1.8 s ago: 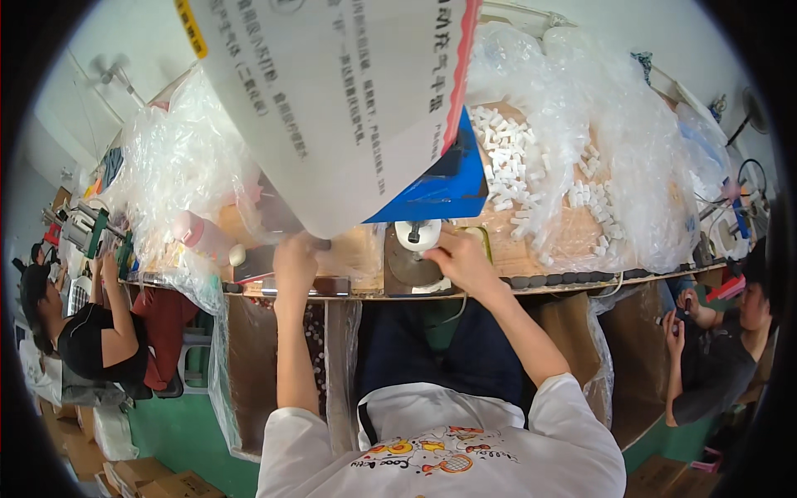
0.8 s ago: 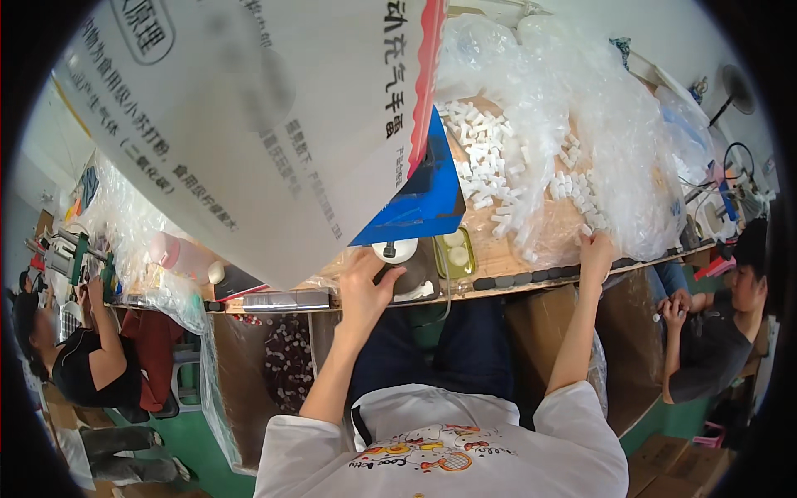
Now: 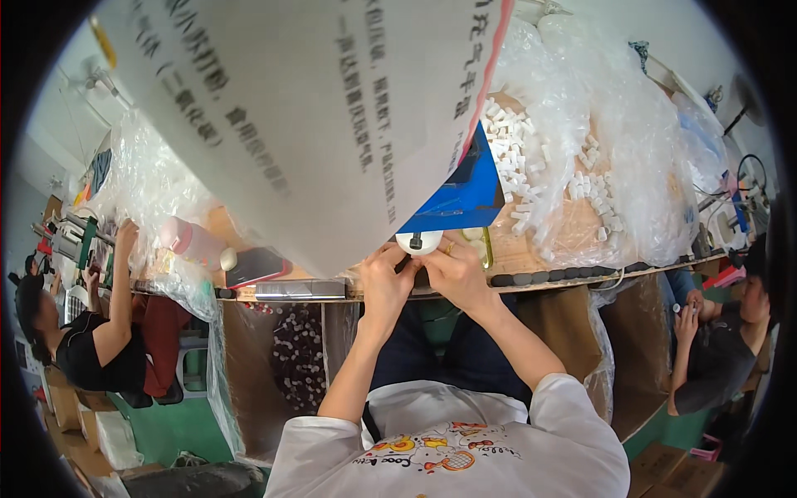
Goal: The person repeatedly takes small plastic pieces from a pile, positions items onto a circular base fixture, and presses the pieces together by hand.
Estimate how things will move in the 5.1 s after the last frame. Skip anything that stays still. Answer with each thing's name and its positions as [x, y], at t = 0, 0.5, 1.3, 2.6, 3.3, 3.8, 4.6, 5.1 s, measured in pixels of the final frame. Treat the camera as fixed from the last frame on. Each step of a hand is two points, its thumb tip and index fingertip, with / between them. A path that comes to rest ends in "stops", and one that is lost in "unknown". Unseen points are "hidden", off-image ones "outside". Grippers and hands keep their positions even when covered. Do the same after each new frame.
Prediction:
left hand: [419, 262]/[413, 250] [423, 261]/[415, 244] [310, 234]/[304, 223] [421, 259]/[413, 249] [419, 260]/[413, 244] [368, 259]/[362, 252] [311, 225]/[309, 223] [417, 260]/[410, 249]
right hand: [423, 256]/[417, 244] [505, 202]/[502, 195] [412, 257]/[412, 247] [433, 248]/[425, 235] [490, 189]/[490, 181] [437, 243]/[435, 228] [581, 188]/[582, 181] [565, 213]/[564, 206]

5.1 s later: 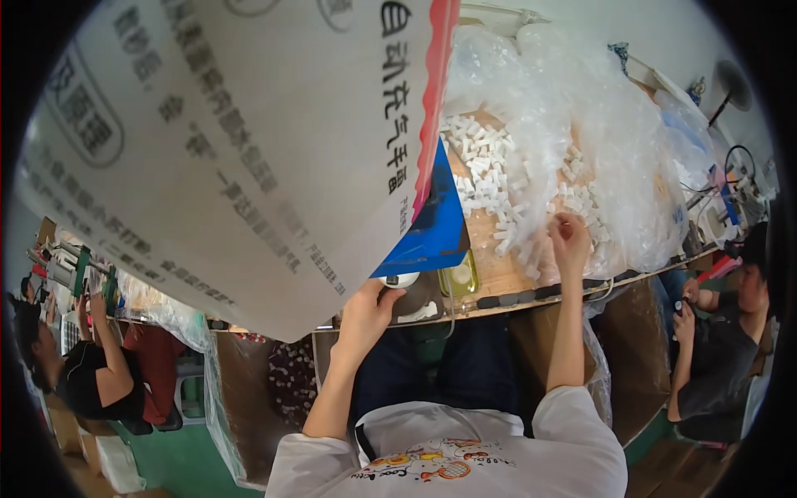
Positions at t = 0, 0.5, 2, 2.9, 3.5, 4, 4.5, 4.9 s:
left hand: [400, 289]/[393, 278] [404, 282]/[391, 274] [305, 249]/[303, 244] [407, 287]/[394, 275] [407, 303]/[384, 274] [403, 295]/[395, 279] [286, 332]/[272, 316] [299, 257]/[292, 245]
right hand: [549, 228]/[547, 220] [438, 268]/[435, 260] [397, 284]/[400, 277] [469, 271]/[467, 268] [432, 262]/[422, 253] [458, 209]/[461, 200] [398, 286]/[396, 276] [389, 289]/[390, 272]

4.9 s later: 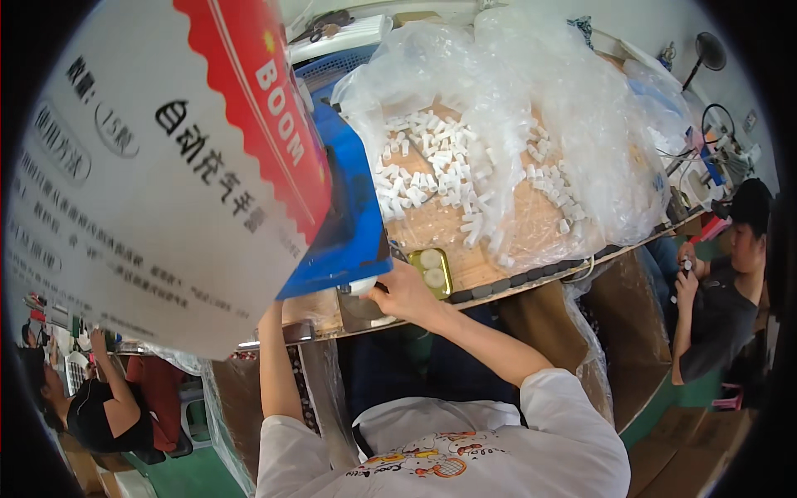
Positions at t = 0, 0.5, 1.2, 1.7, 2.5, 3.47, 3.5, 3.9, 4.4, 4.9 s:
dark maroon plastic tube: hidden [350, 298] [353, 292] [361, 291] stops
small white plastic piece: hidden hidden [525, 209] [434, 252] hidden hidden hidden hidden hidden hidden
left hand: [283, 267]/[274, 257] [373, 292]/[365, 275] [376, 291]/[366, 280] [379, 292]/[369, 282] [379, 289]/[371, 282] [385, 284]/[362, 294] [384, 287]/[362, 294] [377, 282]/[368, 267] [356, 304]/[312, 269] [379, 292]/[366, 273]
right hand: [366, 291]/[365, 274] [520, 169]/[522, 154] [502, 205]/[505, 198] [450, 247]/[450, 241] [391, 279]/[384, 274] [390, 277]/[380, 272] [390, 278]/[380, 273] [395, 278]/[389, 272] [449, 270]/[445, 263] [478, 224]/[474, 217]

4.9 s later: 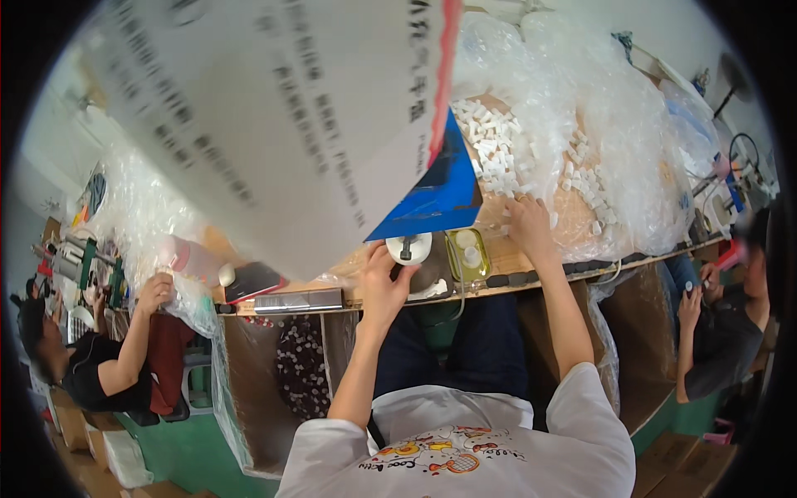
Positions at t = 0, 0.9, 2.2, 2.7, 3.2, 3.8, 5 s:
left hand: [414, 271]/[403, 250] [322, 243]/[322, 229] [415, 264]/[405, 254] [412, 265]/[407, 257] [408, 278]/[389, 250] [306, 243]/[297, 235] [383, 251]/[376, 233]
right hand: [512, 217]/[508, 210] [403, 264]/[403, 252] [470, 256]/[475, 253] [417, 259]/[413, 246] [487, 216]/[485, 200] [431, 248]/[427, 239] [430, 254]/[428, 237]

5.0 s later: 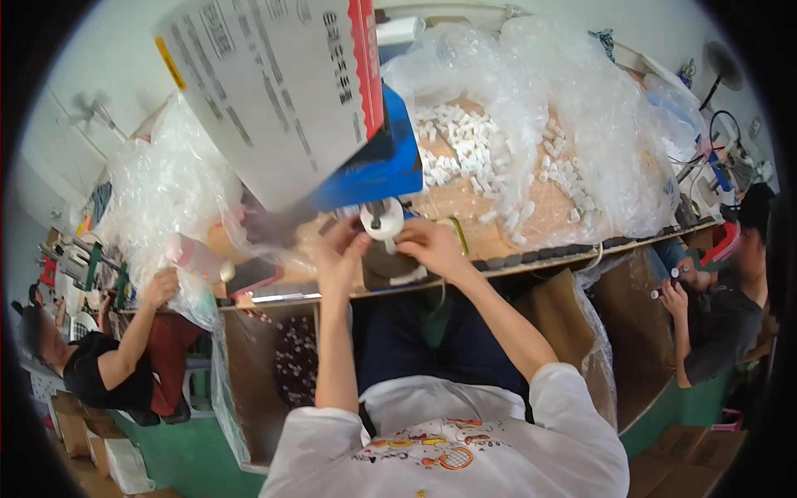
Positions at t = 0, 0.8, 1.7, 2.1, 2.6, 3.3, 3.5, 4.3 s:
left hand: [368, 238]/[362, 222] [401, 246]/[385, 244] [395, 247]/[384, 246] [404, 249]/[389, 243] [403, 246]/[388, 244] [402, 254]/[392, 242] stops
right hand: [414, 241]/[411, 227] [514, 222]/[513, 216] [405, 242]/[391, 229] [448, 202]/[446, 187] [477, 185]/[476, 178] [477, 188]/[476, 180] [476, 187]/[475, 179] [478, 185]/[478, 173]

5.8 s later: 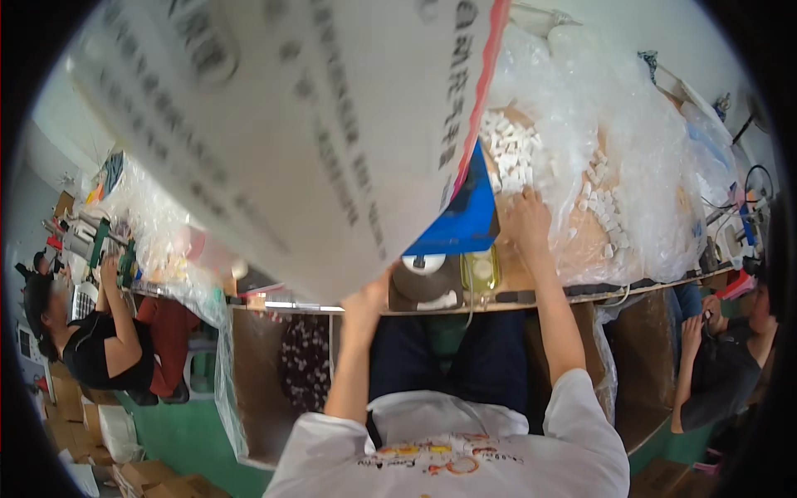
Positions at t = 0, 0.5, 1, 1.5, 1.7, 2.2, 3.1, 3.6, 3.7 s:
dark maroon plastic tube: hidden hidden [383, 269] [405, 283] [412, 282] [408, 280] [335, 336] hidden hidden
small white plastic piece: hidden hidden hidden [520, 243] [483, 270] hidden hidden hidden hidden
left hand: [389, 267]/[379, 253] [333, 233]/[330, 226] [403, 265]/[396, 252] [434, 277]/[423, 263] [435, 271]/[422, 258] [427, 276]/[421, 261] [346, 309]/[333, 295] [334, 241]/[329, 232] [362, 246]/[358, 235]
right hand: [510, 207]/[517, 200] [424, 256]/[424, 241] [523, 241]/[521, 229] [532, 251]/[535, 245] [490, 260]/[490, 257] [434, 270]/[426, 259] [532, 220]/[531, 207] [420, 272]/[419, 258] [421, 270]/[424, 259]

